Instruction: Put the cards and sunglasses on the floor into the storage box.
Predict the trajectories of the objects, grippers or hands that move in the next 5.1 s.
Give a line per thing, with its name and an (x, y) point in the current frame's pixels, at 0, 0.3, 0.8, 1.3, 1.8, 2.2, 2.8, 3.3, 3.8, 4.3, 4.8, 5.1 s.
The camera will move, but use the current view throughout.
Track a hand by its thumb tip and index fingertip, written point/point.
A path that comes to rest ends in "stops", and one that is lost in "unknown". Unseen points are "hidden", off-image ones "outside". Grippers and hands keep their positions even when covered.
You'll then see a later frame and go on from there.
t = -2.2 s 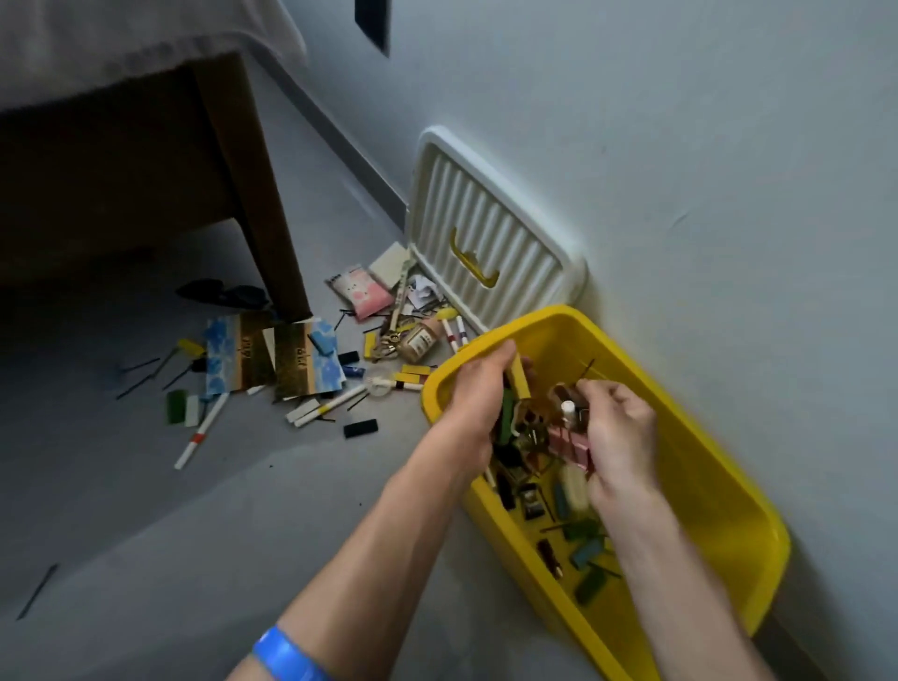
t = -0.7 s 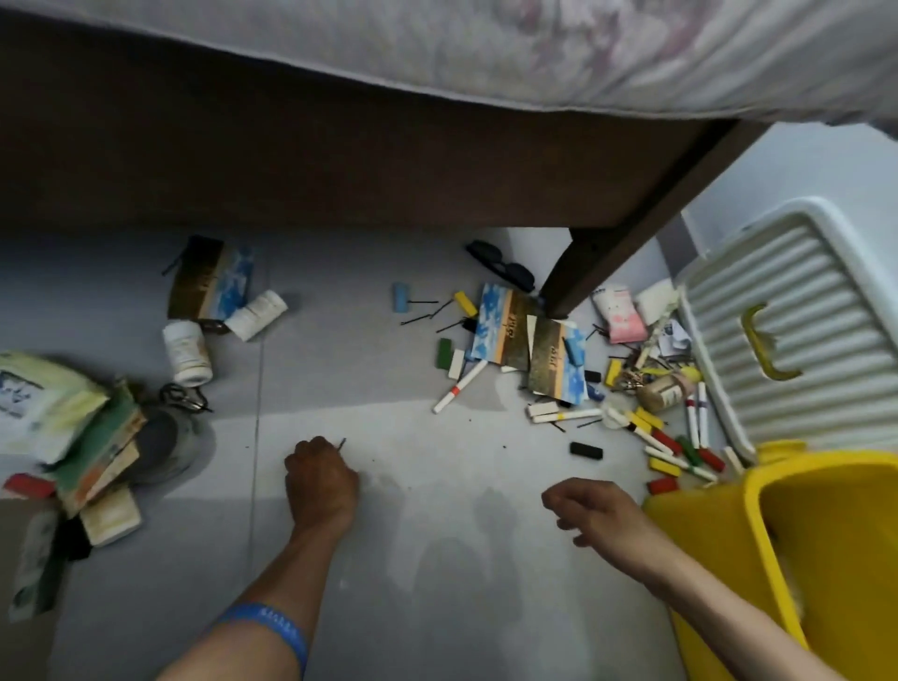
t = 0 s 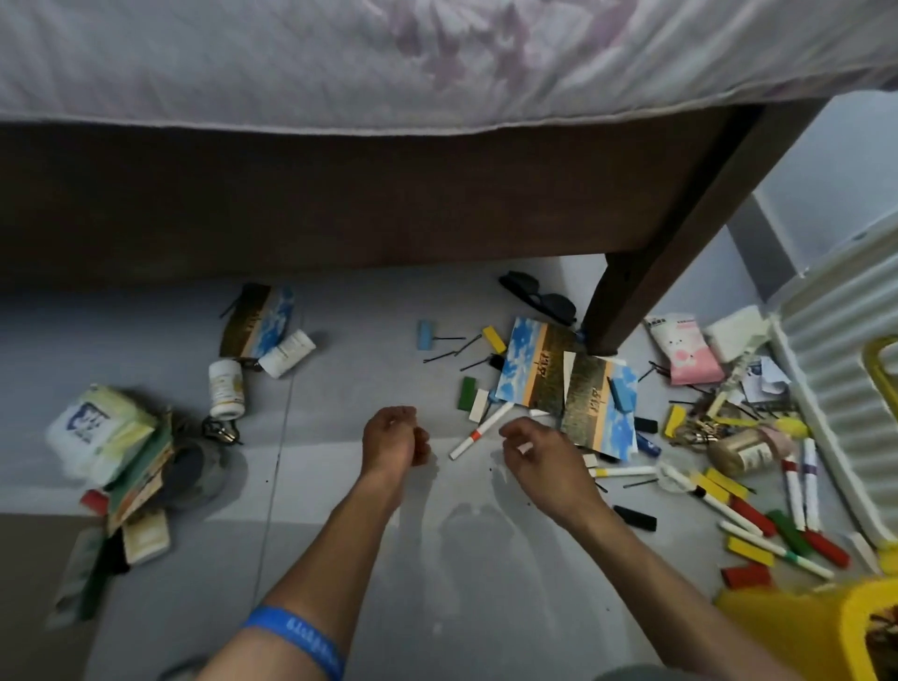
landscape picture card: (535, 365) (535, 365) (535, 365) (535, 365) (535, 365) (528, 356) (539, 357) (768, 385) outside hidden hidden hidden
landscape picture card: (599, 404) (599, 404) (599, 404) (599, 404) (598, 399) (565, 403) (536, 428) (703, 480) outside outside hidden hidden
white marker with orange band: (480, 431) (472, 447) (581, 467) (568, 431) (493, 439) (493, 350) (500, 388) (680, 427) outside outside hidden hidden
white marker with yellow band: (622, 472) (622, 472) (576, 475) (555, 431) (486, 421) (499, 351) (505, 398) (671, 437) (799, 596) outside hidden hidden
white marker with blue band: hidden hidden hidden hidden hidden hidden hidden (530, 419) (530, 419) (530, 419) (530, 419) (513, 425)
light blue block: (622, 395) (622, 395) (622, 395) (622, 395) (622, 395) (595, 387) (570, 399) (813, 472) hidden hidden hidden hidden
white block: (478, 404) (478, 404) (478, 404) (478, 404) (478, 404) (478, 404) (478, 404) (478, 404) (478, 404) (478, 404) (481, 401) (441, 400)
left hand: (407, 423)/(417, 412) (418, 441)/(432, 424) (501, 453)/(508, 461) (509, 417)/(535, 439) (508, 447)/(516, 439) (507, 361)/(496, 364) (531, 411)/(522, 409) (718, 473)/(709, 467) outside (605, 441)/(621, 434) (477, 412)/(478, 389) (482, 412)/(470, 387)
right hand: (504, 444)/(494, 427) (501, 448)/(485, 426) (608, 493)/(601, 452) (555, 444)/(555, 434) (600, 399)/(639, 406) (587, 392)/(601, 394) (566, 403)/(578, 406) (803, 481)/(833, 491) outside (623, 486)/(623, 459) (575, 447)/(568, 399) (530, 428)/(521, 404)

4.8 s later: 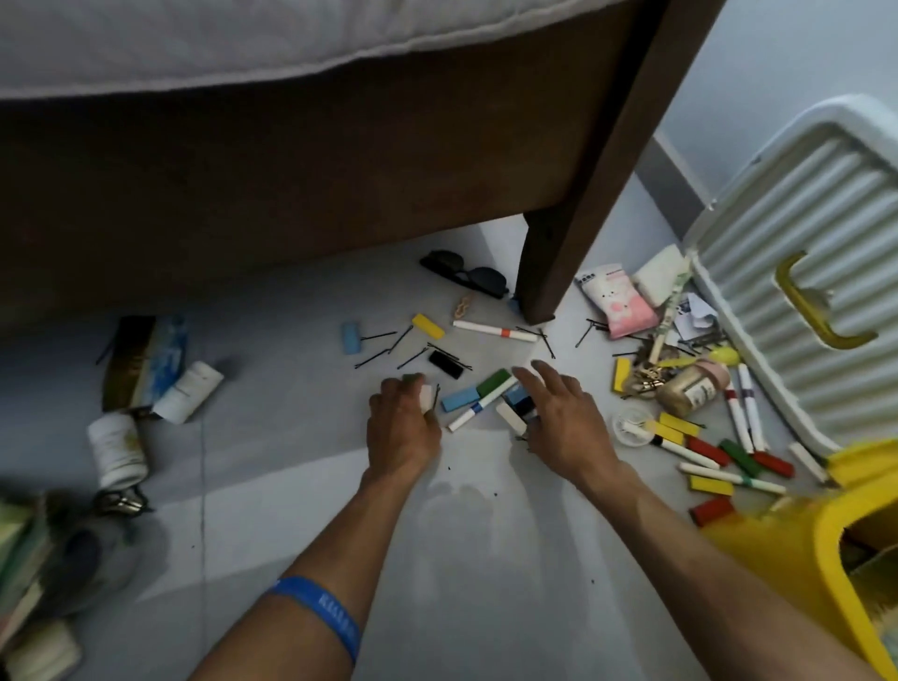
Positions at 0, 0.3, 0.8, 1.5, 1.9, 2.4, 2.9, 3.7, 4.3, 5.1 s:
black sunglasses: (464, 274) (464, 274) (464, 274) (450, 347) (466, 396) (426, 464) (283, 471) (375, 453) (352, 423) (398, 438)
white marker with orange band: (495, 331) (495, 331) (495, 331) (535, 368) (558, 410) (513, 436) stops
white marker with blue band: (481, 403) (463, 416) (493, 380) (459, 418) (462, 508) stops
green block: (412, 394) (414, 396) (321, 405) (368, 405) (379, 461) hidden hidden (355, 480) hidden hidden
white block: (425, 397) (380, 406) (304, 421) (357, 412) hidden hidden hidden hidden hidden hidden
light blue block: (351, 337) (351, 337) (353, 345) (376, 390) stops
yellow block: (428, 326) (428, 326) (428, 326) (430, 378) (423, 437) stops
black block: (446, 364) (446, 364) (447, 379) (447, 404) (465, 430) (461, 435) (457, 442) (391, 466) (327, 489) hidden
light blue block: (459, 399) (454, 400) (455, 406) (456, 415) (466, 445) (460, 449) (453, 452) (424, 439) (383, 447) (332, 458)
green block: (492, 382) (498, 372) (496, 478) stops
left hand: (423, 410)/(420, 384) (428, 409)/(410, 384) (311, 397)/(326, 385) (368, 378)/(371, 380) (385, 421)/(388, 422) (436, 429)/(444, 439) (277, 456)/(301, 478) (339, 450)/(363, 458) (325, 443)/(337, 454) (351, 448)/(354, 452)
right hand: (531, 424)/(515, 375) (482, 415)/(467, 391) (362, 366)/(354, 327) (453, 380)/(452, 345) (485, 408)/(475, 387) (449, 444)/(437, 448) (450, 460)/(458, 437) (411, 431)/(423, 420) (333, 476)/(319, 469) (420, 522)/(404, 514)

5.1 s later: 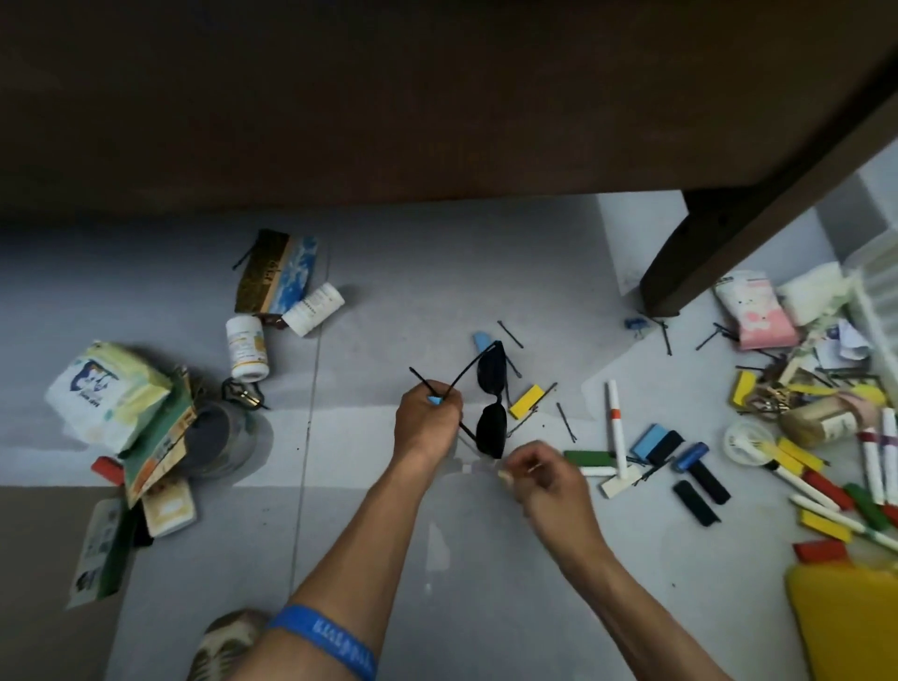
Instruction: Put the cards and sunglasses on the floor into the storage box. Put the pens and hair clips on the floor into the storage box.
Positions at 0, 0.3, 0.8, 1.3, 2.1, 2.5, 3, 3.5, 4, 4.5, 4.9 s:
black sunglasses: (491, 399) (493, 386) (480, 419) (456, 405) (618, 388) outside outside stops
light blue block: (483, 343) (483, 343) (483, 343) (483, 343) (716, 368) outside hidden hidden hidden hidden hidden
yellow block: (526, 402) (526, 402) (526, 402) (516, 390) (740, 378) outside hidden hidden hidden hidden hidden
light blue block: (436, 400) hidden hidden hidden hidden outside hidden hidden hidden hidden hidden
green block: (588, 458) (588, 458) (588, 458) (588, 458) (588, 458) (588, 458) (593, 459) (598, 460) (619, 479) (609, 485) hidden
black block: (695, 503) (695, 503) (695, 503) (695, 503) (695, 503) (695, 503) (695, 503) (685, 495) (599, 474) (599, 479) (589, 482)
left hand: (456, 395)/(460, 400) (474, 395)/(482, 401) (497, 425)/(504, 413) (483, 404)/(481, 402) (676, 359)/(706, 376) outside (658, 421)/(672, 414) (597, 465)/(590, 453) (620, 437)/(643, 455) (617, 442)/(628, 456) (594, 434)/(610, 454)
right hand: (516, 480)/(505, 468) (514, 422)/(492, 408) (556, 439)/(534, 430) (516, 388)/(521, 378) (742, 393)/(722, 376) outside (776, 475)/(748, 454) (683, 498)/(695, 470) (663, 479)/(662, 473) (697, 503)/(697, 504) (644, 481)/(643, 491)

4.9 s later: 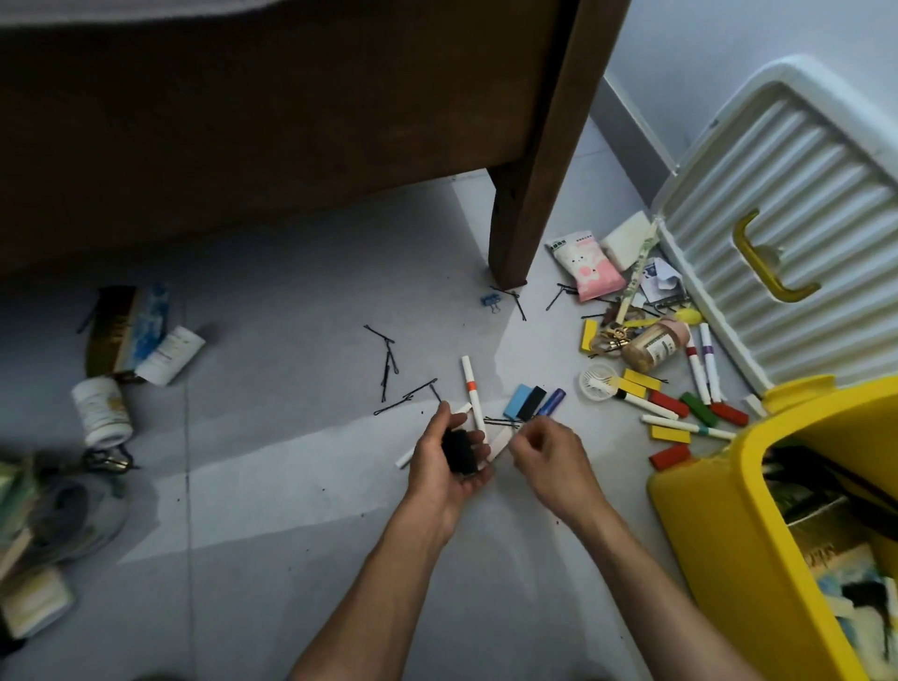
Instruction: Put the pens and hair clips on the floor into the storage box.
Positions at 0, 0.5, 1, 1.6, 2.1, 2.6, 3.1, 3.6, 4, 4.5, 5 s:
white marker with orange band: (473, 393) (473, 393) (468, 382) (422, 387) (405, 446) (406, 459) (409, 456) (392, 456) (392, 450) (379, 456) (370, 443)
white marker with blue band: (417, 449) (417, 449) (417, 449) (383, 402) (410, 462) (407, 468) (404, 469) (391, 474) (387, 468) (376, 471) (383, 442)
white block: (498, 444) (500, 444) (393, 447) (356, 441) (419, 428) (416, 444) (417, 439) hidden hidden hidden hidden
black block: (459, 451) (429, 448) (406, 447) (370, 439) (434, 427) (431, 443) (431, 438) (415, 432) (404, 441) (390, 453) (381, 439)
light blue block: (516, 402) (516, 402) (516, 402) (516, 402) (516, 402) (486, 383) (456, 413) (456, 414) (432, 415) (398, 415) (411, 423)
black block: (532, 403) (532, 403) (532, 403) (532, 403) (534, 399) (505, 421) (469, 448) (465, 452) (403, 422) (398, 420) (393, 417)
dark blue pen cap: (551, 403) (551, 403) (551, 403) (551, 403) (552, 402) (522, 401) (487, 401) (408, 449) (411, 440) (400, 440) (391, 429)
left hand: (453, 407)/(475, 421) (421, 409)/(443, 421) (387, 415)/(407, 420) (333, 401)/(372, 410) (418, 390)/(436, 404) (410, 403)/(432, 418) (411, 400)/(430, 413) (406, 410)/(415, 418) (384, 396)/(412, 406) (373, 396)/(402, 411) (382, 398)/(393, 400)
right hand: (503, 436)/(505, 445) (501, 449)/(506, 436) (472, 407)/(484, 404) (436, 416)/(444, 424) (525, 403)/(551, 386) (485, 397)/(504, 381) (475, 410)/(467, 393) (477, 455)/(467, 441) (424, 407)/(426, 408) (405, 423)/(414, 427) (457, 429)/(478, 391)

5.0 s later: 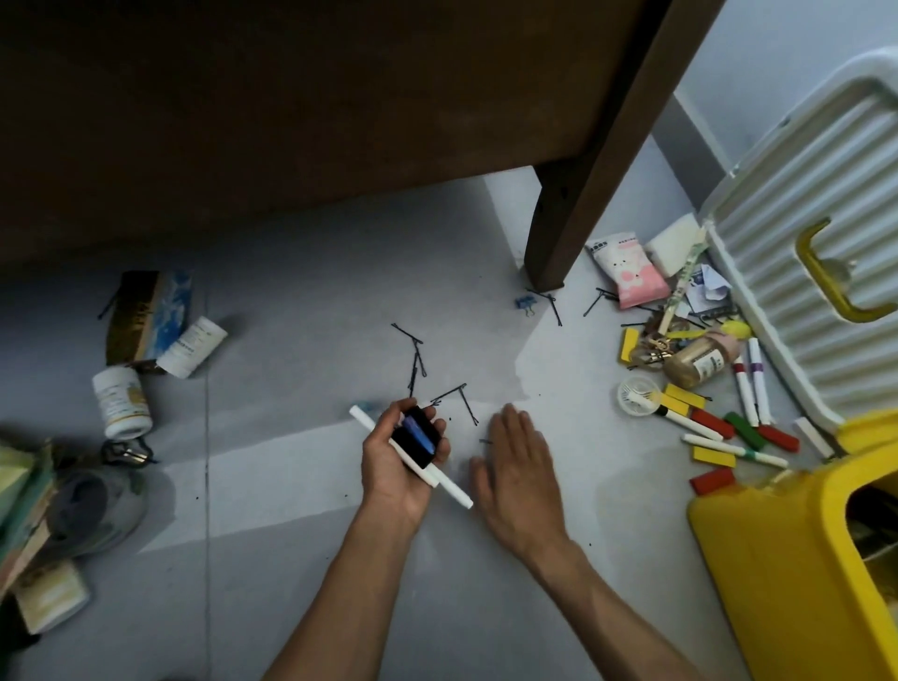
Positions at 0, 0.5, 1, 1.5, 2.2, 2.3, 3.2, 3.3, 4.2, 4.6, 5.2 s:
white marker with orange band: (397, 449) (379, 458) (349, 459) (356, 460) (379, 465) (375, 466) (391, 469) (397, 464) (674, 435) outside hidden
white marker with blue band: (438, 475) (415, 477) (386, 476) (395, 479) (421, 493) (415, 494) (431, 502) (438, 499) (720, 528) hidden hidden
black block: (410, 447) (390, 448) (357, 448) (366, 451) (390, 460) (385, 460) (403, 467) (411, 463) (711, 452) hidden hidden
black block: (424, 425) (404, 426) (369, 426) (378, 429) (405, 438) (400, 439) (418, 448) (425, 445) (768, 446) hidden hidden
dark blue pen cap: (418, 435) (398, 438) (364, 437) (372, 440) (400, 450) (394, 450) (413, 459) (420, 455) (735, 447) hidden hidden
blue binder clip: (525, 302) (491, 322) (420, 388) (453, 425) (499, 476) stops
bunch of black bobby pins: hidden hidden hidden hidden (518, 459) (515, 458) (492, 452) (492, 451) outside hidden hidden
black bobby pin: (407, 333) (407, 333) (407, 333) (407, 333) (407, 333) (468, 373) (454, 383) stops
left hand: (412, 403)/(424, 407) (397, 407)/(403, 410) (359, 407)/(366, 408) (368, 408)/(375, 411) (392, 416)/(402, 421) (389, 414)/(399, 420) (409, 422)/(418, 428) (416, 419)/(425, 426) (779, 392)/(815, 419) outside (422, 452)/(433, 431)
right hand: (488, 439)/(510, 399) (494, 363)/(507, 328) (396, 385)/(399, 337) (426, 426)/(426, 378) (484, 389)/(493, 347) (470, 417)/(472, 374) (512, 455)/(510, 444) (512, 449)/(513, 444) outside/(891, 530) outside (523, 489)/(522, 483)

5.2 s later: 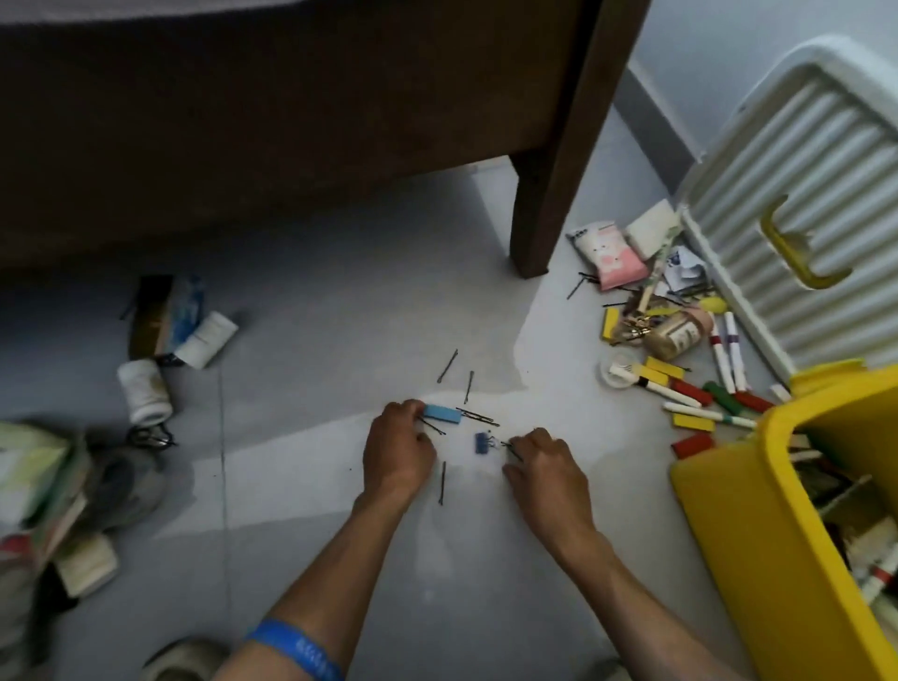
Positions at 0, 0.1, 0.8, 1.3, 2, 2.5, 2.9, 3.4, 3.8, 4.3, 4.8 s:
light blue block: (442, 414) (442, 414) (442, 414) (442, 414) (442, 414) (442, 414) (442, 414) (442, 414) (442, 414) (414, 376) (398, 370)
blue binder clip: (483, 442) (483, 442) (483, 442) (483, 442) (483, 442) (483, 433) (500, 434) (428, 424) (403, 418) hidden hidden
left hand: (418, 428)/(428, 409) (414, 423)/(424, 408) (457, 425)/(462, 422) (478, 418)/(475, 397) (441, 482)/(440, 489) (433, 471)/(434, 468) (440, 481)/(441, 476) (429, 395)/(465, 394) (402, 401)/(419, 395) (417, 362)/(412, 390) (413, 372)/(416, 387)
right hand: (513, 458)/(512, 454) (514, 458)/(516, 464) (499, 411)/(495, 431) (493, 402)/(483, 387) (489, 420)/(493, 430) (487, 427)/(490, 441) (503, 433)/(508, 439) (439, 408)/(422, 421) (460, 394)/(451, 380) (476, 411)/(483, 413) (465, 373)/(472, 380)

